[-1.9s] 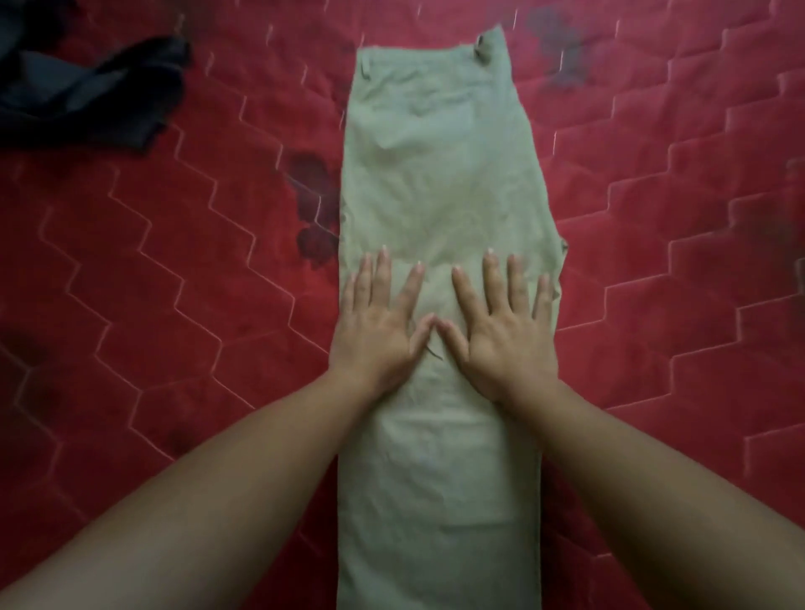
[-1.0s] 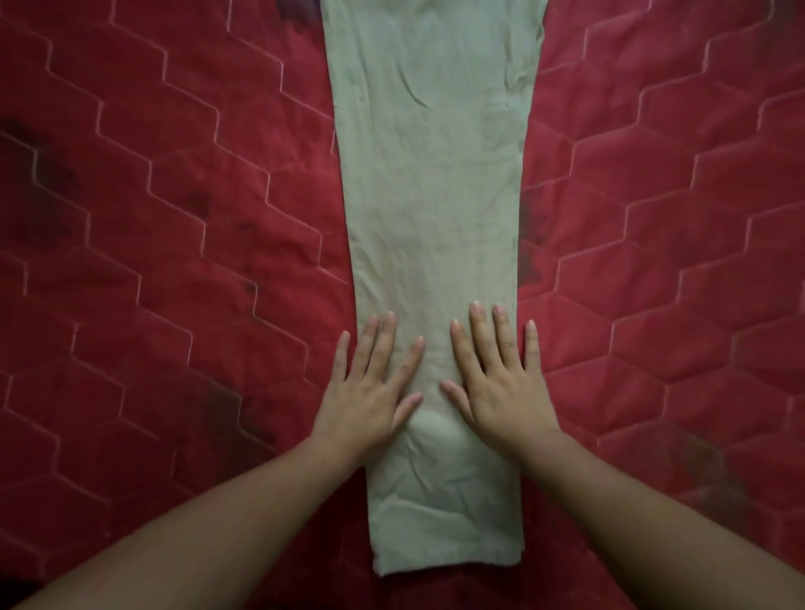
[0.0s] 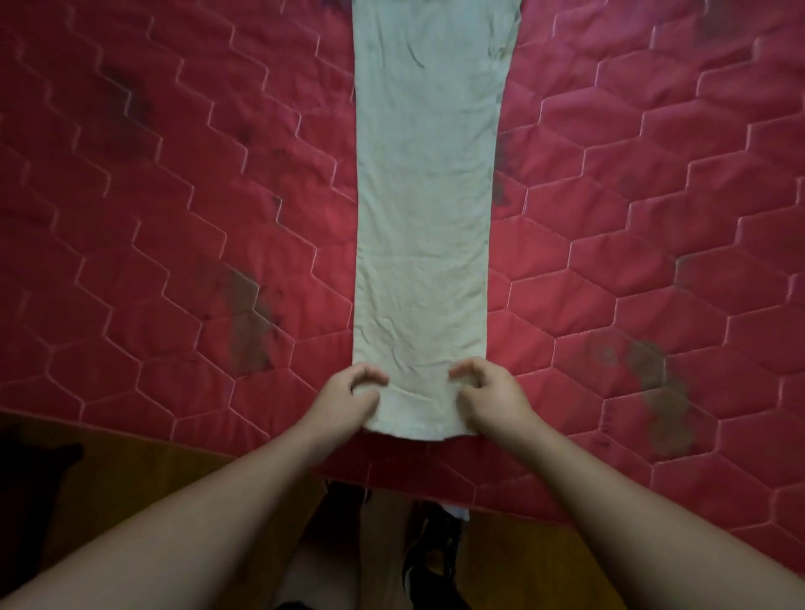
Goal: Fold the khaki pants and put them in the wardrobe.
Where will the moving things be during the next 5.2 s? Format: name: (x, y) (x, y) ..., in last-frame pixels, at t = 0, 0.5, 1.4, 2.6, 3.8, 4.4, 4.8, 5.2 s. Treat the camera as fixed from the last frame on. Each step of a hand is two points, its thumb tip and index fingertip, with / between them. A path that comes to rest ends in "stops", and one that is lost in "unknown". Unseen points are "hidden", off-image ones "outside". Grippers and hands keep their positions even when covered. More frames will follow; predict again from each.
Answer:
khaki pants: (428, 138) (438, 56) (435, 108) (436, 153) (432, 137) (426, 174) (433, 197) (431, 205)
left hand: (371, 397)/(389, 381) outside/(313, 16) (375, 205)/(373, 198) (365, 174)/(367, 168) (380, 260)/(384, 232) (368, 311)/(378, 306) (365, 180)/(368, 184) (343, 33)/(344, 27)
right hand: (471, 398)/(448, 377) outside/(508, 43) (462, 187)/(468, 186) (462, 158)/(451, 158) (466, 250)/(470, 232) (465, 300)/(459, 299) (448, 168)/(446, 177) (451, 6)/(443, 16)

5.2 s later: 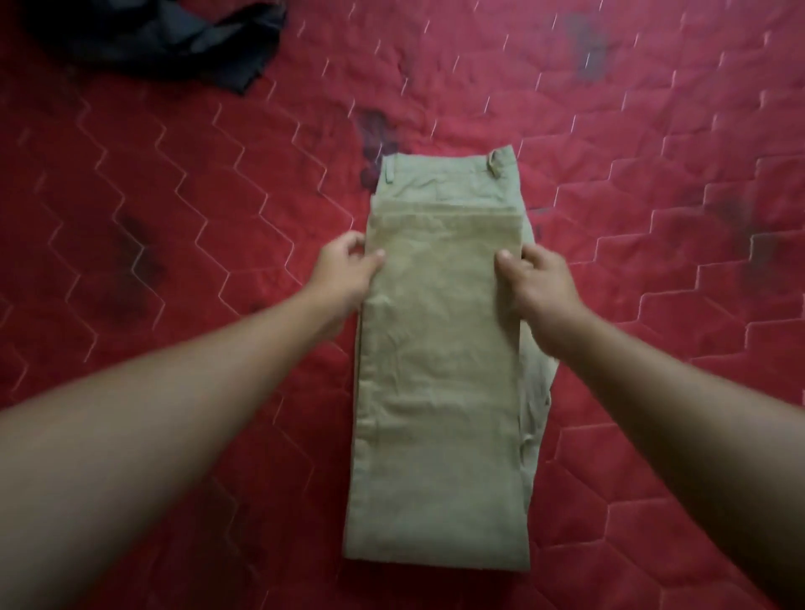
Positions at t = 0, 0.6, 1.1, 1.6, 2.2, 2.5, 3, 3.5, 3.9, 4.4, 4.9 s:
khaki pants: (443, 352) (447, 331) (447, 335) (440, 403) (434, 415) (434, 418) (437, 396) (436, 393) (441, 389) (442, 395) (443, 397)
left hand: (380, 255)/(383, 250) (378, 415)/(384, 402) (383, 451)/(386, 432) (353, 559)/(365, 541) (376, 373)/(380, 367) (375, 299)/(378, 288) (405, 272)/(411, 233) (422, 367)/(422, 321) (401, 452)/(408, 400) (400, 588)/(406, 509) (332, 599)/(356, 578)
right hand: (499, 251)/(490, 258) (484, 427)/(491, 437) (475, 451)/(489, 433) (477, 597)/(465, 568) (464, 389)/(460, 393) (480, 304)/(473, 311) (449, 288)/(457, 245) (428, 392)/(440, 343) (441, 478)/(452, 422) (429, 596)/(438, 510) (480, 609)/(466, 579)

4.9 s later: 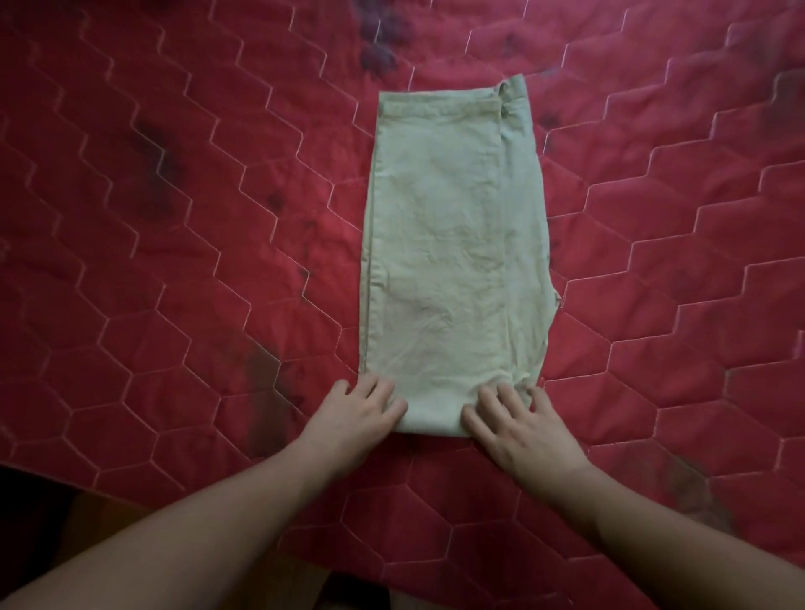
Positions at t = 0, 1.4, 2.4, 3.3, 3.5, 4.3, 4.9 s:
khaki pants: (453, 258) (447, 188) (453, 167) (451, 157) (452, 160) (449, 286) (482, 192)
left hand: (367, 428)/(385, 411) (409, 196)/(395, 146) (384, 101)/(368, 100) (432, 201)/(427, 154) (431, 206)/(429, 161) (414, 240)/(408, 211) (412, 168)/(433, 130)
right hand: (493, 425)/(480, 407) (469, 201)/(480, 159) (505, 92)/(505, 74) (452, 200)/(468, 151) (451, 206)/(465, 156) (489, 222)/(485, 167) (573, 187)/(576, 144)

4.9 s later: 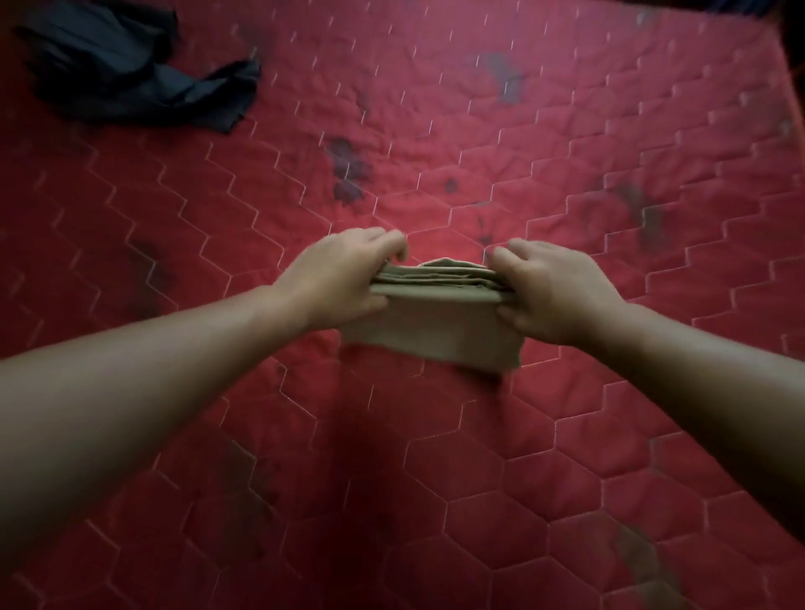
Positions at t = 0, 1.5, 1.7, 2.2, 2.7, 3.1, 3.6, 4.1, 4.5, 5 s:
khaki pants: (434, 312) (431, 336) (431, 334) (431, 336) (427, 357) (416, 362) hidden hidden hidden hidden
left hand: (380, 296)/(395, 270) (423, 320)/(415, 281) (415, 335)/(410, 297) (383, 338)/(354, 297) (376, 342)/(374, 329) (345, 353)/(336, 320) unknown
right hand: (501, 308)/(499, 277) (436, 317)/(448, 282) (438, 333)/(456, 298) (469, 345)/(488, 320) (466, 350)/(454, 353) (474, 368)/(464, 349) unknown

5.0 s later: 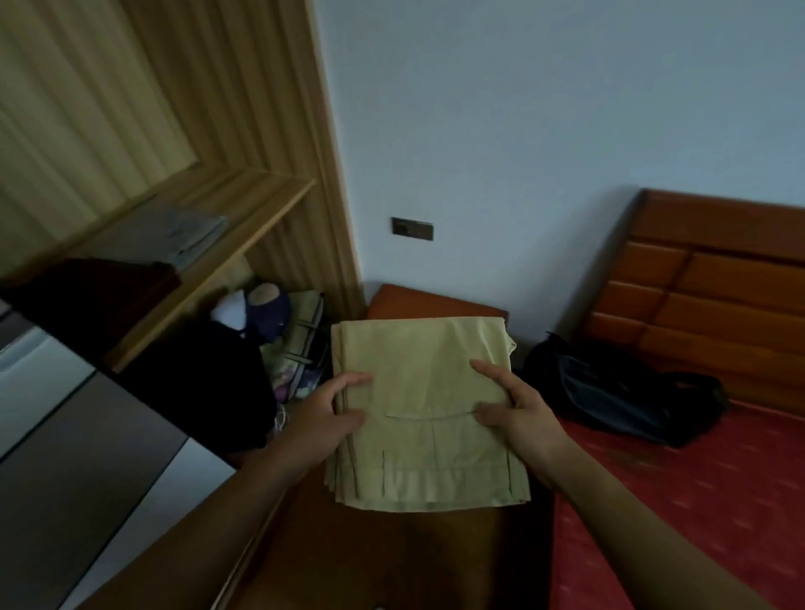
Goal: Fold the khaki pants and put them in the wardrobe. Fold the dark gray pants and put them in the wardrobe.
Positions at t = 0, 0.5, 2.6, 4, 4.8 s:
khaki pants: (425, 413) (344, 294) (160, 227) hidden hidden
left hand: (366, 408)/(375, 374) (298, 316)/(290, 291) (143, 231)/(107, 220) (222, 550)/(209, 587) outside
right hand: (475, 411)/(469, 364) (379, 279)/(358, 251) (166, 218)/(158, 209) (198, 495)/(172, 527) unknown

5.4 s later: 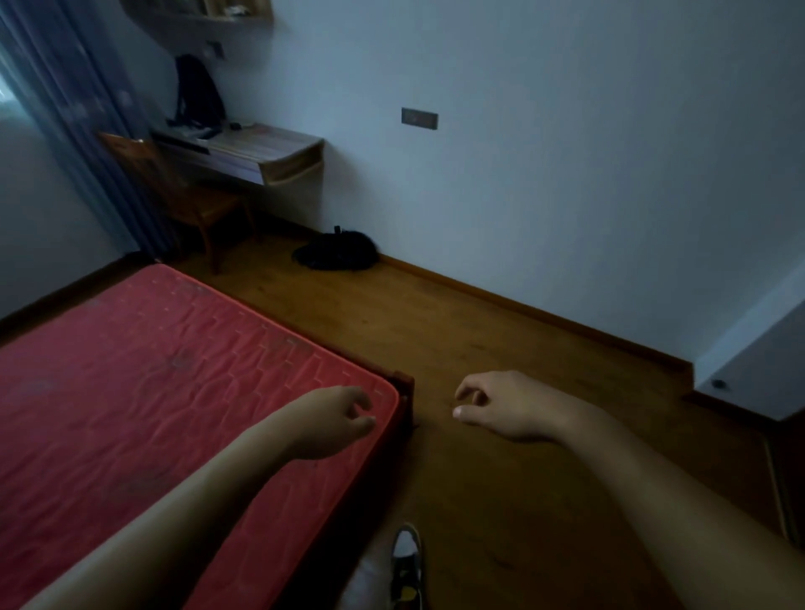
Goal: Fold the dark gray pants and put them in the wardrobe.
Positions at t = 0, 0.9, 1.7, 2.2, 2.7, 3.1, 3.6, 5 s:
left hand: (375, 417)/(373, 404) (416, 198)/(410, 203) (297, 145)/(292, 150) (225, 127)/(220, 132) (157, 116)/(151, 123) (73, 125)/(68, 133) outside outside
right hand: (450, 411)/(454, 395) (452, 189)/(449, 192) (315, 137)/(311, 141) (241, 121)/(235, 124) (165, 111)/(159, 115) (78, 114)/(74, 120) outside outside

